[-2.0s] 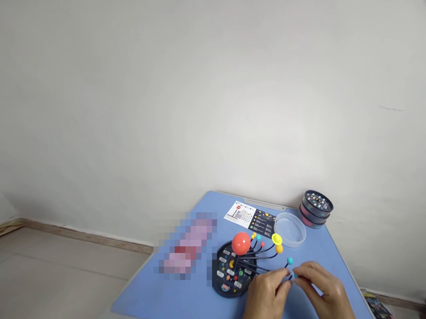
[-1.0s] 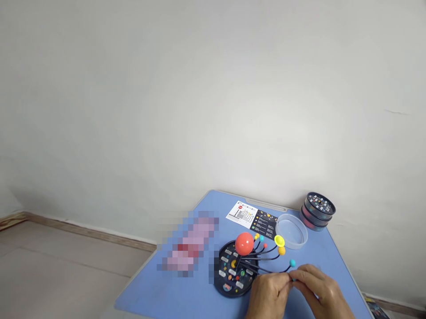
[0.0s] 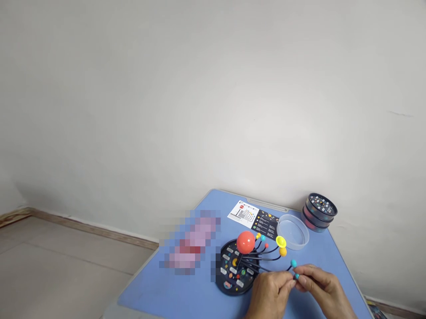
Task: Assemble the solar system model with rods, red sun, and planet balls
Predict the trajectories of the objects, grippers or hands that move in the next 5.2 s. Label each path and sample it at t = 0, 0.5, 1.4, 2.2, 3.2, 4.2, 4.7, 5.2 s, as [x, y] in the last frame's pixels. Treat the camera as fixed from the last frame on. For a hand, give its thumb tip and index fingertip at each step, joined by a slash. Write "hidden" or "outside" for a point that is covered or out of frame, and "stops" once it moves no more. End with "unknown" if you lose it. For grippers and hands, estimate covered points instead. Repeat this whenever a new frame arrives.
small teal planet ball: [297, 276] [296, 279] [302, 272] [296, 277] [294, 281] [293, 277] [293, 277] [291, 263]

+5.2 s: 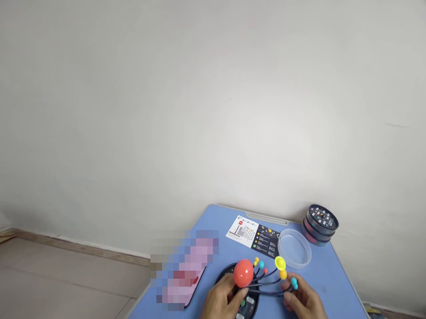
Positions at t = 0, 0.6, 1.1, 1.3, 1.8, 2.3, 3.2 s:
left hand: [244, 285]/[246, 289] [250, 278]/[249, 283] [251, 277]/[252, 282] [250, 278]/[252, 276] [248, 281]/[248, 278] [248, 283]/[248, 280] [249, 281]/[247, 289]
right hand: [287, 291]/[282, 279] [281, 284]/[276, 290] [286, 272]/[282, 257] [266, 268]/[255, 258] [265, 272]/[255, 268] [267, 280]/[254, 257] [264, 272]/[261, 270]

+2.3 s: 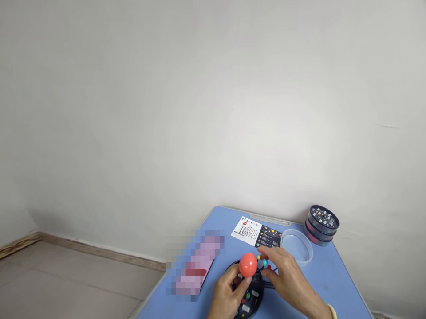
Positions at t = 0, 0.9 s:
right hand: [268, 272]/[256, 251] [266, 265]/[262, 263]

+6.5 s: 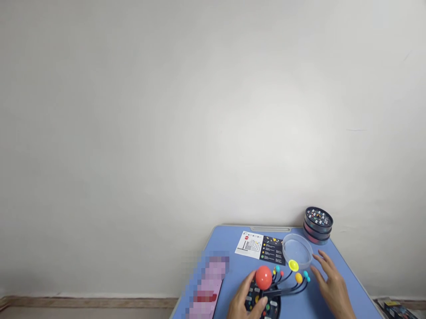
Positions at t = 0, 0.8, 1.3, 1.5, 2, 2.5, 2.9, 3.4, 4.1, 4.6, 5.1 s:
right hand: [314, 267]/[312, 258] [283, 275]/[278, 262] [284, 272]/[277, 261] [288, 273]/[280, 263] [290, 275]/[282, 265] [280, 272]/[274, 263] [325, 270]/[315, 262] [309, 281]/[301, 278] [299, 278]/[293, 269] [280, 270]/[275, 270] [281, 269]/[275, 266]

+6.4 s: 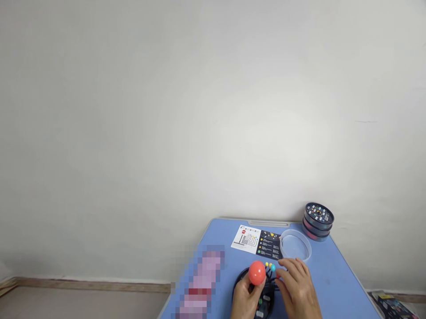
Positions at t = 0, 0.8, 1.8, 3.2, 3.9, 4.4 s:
small teal planet ball: hidden hidden hidden [305, 284] [307, 297] [307, 301]
left hand: [267, 275]/[269, 268] [266, 273]/[269, 267] [266, 275]/[267, 273] [261, 283]/[261, 277] [262, 284]/[261, 276] [259, 287]/[256, 271]
right hand: [281, 275]/[274, 273] [287, 276]/[280, 268] [291, 268]/[285, 260] [300, 299]/[298, 281] [294, 299]/[292, 282] [303, 304]/[308, 278]

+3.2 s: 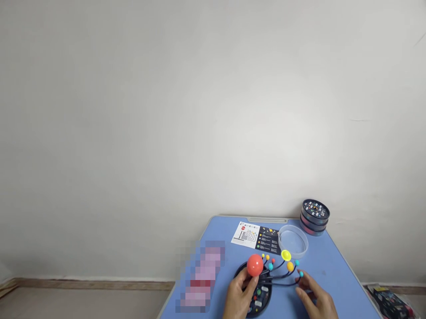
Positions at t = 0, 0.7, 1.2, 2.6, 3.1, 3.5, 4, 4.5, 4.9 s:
small teal planet ball: [302, 275] [303, 286] stops
red sun ball: [255, 265] [254, 265] [254, 267] [254, 267] [254, 267] [254, 267] [254, 268] [262, 247] [269, 230]
left hand: [260, 273]/[260, 269] [260, 274]/[259, 268] [258, 277]/[255, 264] [248, 299]/[237, 263] unknown
right hand: [297, 288]/[295, 272] [291, 289]/[289, 274] [299, 293]/[304, 269] [327, 256]/[342, 240] [306, 255]/[320, 231] unknown

